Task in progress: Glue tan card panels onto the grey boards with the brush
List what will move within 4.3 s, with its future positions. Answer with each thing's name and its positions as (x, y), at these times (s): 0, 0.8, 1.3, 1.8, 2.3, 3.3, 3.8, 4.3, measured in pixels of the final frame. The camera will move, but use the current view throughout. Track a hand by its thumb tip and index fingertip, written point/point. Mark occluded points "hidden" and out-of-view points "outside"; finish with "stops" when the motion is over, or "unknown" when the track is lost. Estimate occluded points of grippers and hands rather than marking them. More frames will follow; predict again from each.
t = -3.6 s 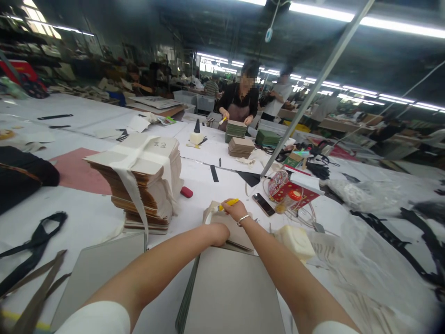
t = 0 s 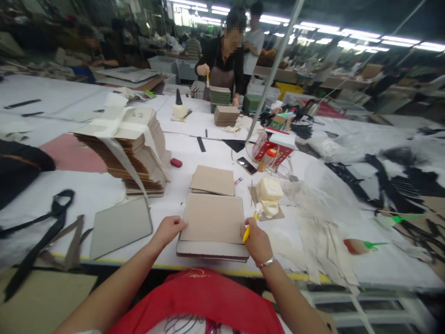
yellow-handled glue brush: (250, 228) (259, 205) (242, 197) (285, 247) (271, 256) (258, 207) (244, 203) (245, 202)
thin white fabric strip: hidden hidden hidden hidden (286, 251) (219, 210) (216, 199) (215, 199)
left hand: (190, 222)/(182, 229) (190, 223)/(197, 220) (188, 225)/(198, 222) (191, 227)/(197, 222) (192, 230)/(197, 223) (204, 213)/(200, 214) (194, 196)/(193, 192) (191, 196)/(187, 189)
right hand: (246, 228)/(247, 225) (251, 201)/(247, 195) (235, 195)/(235, 198) (280, 242)/(280, 240) (269, 264)/(265, 258) (245, 204)/(253, 201) (239, 202)/(242, 197) (243, 203)/(246, 195)

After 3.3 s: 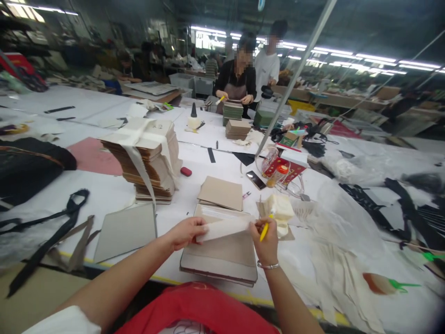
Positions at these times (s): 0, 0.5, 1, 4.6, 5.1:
yellow-handled glue brush: (266, 227) (251, 221) (252, 220) (251, 200) (293, 194)
tan card panel: (221, 193) (221, 193) (221, 193) (222, 192) (224, 184)
thin white fabric strip: (225, 227) (222, 214) (221, 214) hidden hidden
left hand: (210, 229)/(206, 229) (200, 209)/(200, 205) (197, 208)/(194, 200) (229, 203)/(230, 200) unknown
right hand: (252, 223)/(261, 221) (245, 219)/(249, 214) (249, 221)/(253, 212) (245, 202)/(244, 202) (286, 187)/(282, 185)

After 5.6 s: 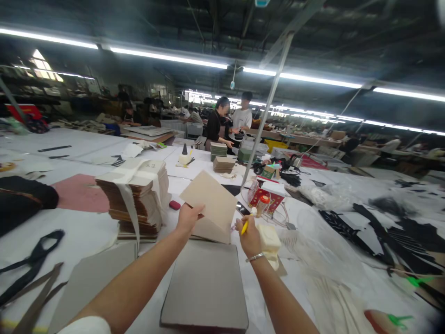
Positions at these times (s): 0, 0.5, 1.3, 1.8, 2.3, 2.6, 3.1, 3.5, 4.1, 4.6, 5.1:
yellow-handled glue brush: (247, 224) (253, 261) (247, 278) (248, 281) (245, 279) (242, 278) (239, 249) (228, 247) (276, 314) (266, 333) (274, 280)
tan card panel: (209, 205) (209, 242) (205, 272) (205, 274) (207, 273) (203, 274) (205, 273) (205, 274) (203, 278) (203, 277) (202, 273)
thin white fabric strip: hidden hidden hidden hidden hidden hidden hidden hidden hidden (282, 316) (248, 286)
left hand: (204, 206)/(200, 200) (180, 247)/(181, 248) (174, 278)/(161, 295) (177, 283)/(166, 299) (175, 283)/(163, 298) (172, 283)/(161, 298) (173, 285)/(180, 273) (175, 286)/(185, 280) (181, 293)/(185, 281) (179, 293)/(184, 281) (253, 304)/(252, 298)
right hand: (239, 222)/(242, 222) (240, 258)/(246, 256) (237, 278)/(241, 275) (239, 281)/(241, 276) (236, 281)/(238, 275) (233, 281)/(235, 274) (231, 244)/(227, 241) (221, 243)/(220, 246) (269, 316)/(273, 315) (265, 333)/(261, 325) (258, 278)/(264, 272)

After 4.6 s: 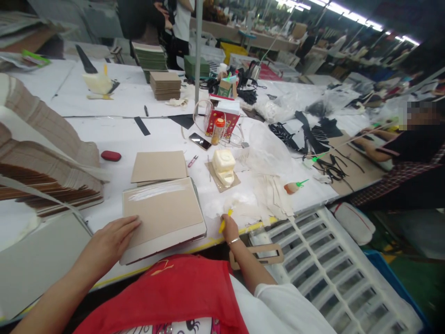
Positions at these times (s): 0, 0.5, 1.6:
yellow-handled glue brush: (225, 221) (218, 194) (185, 181)
tan card panel: (162, 212) (151, 212) (151, 212)
thin white fabric strip: (236, 208) (195, 208) (151, 189)
left hand: (133, 236)/(139, 223) (200, 221)/(202, 214) (123, 195)/(119, 204)
right hand: (225, 221)/(222, 218) (203, 199)/(209, 190) (178, 182)/(181, 179)

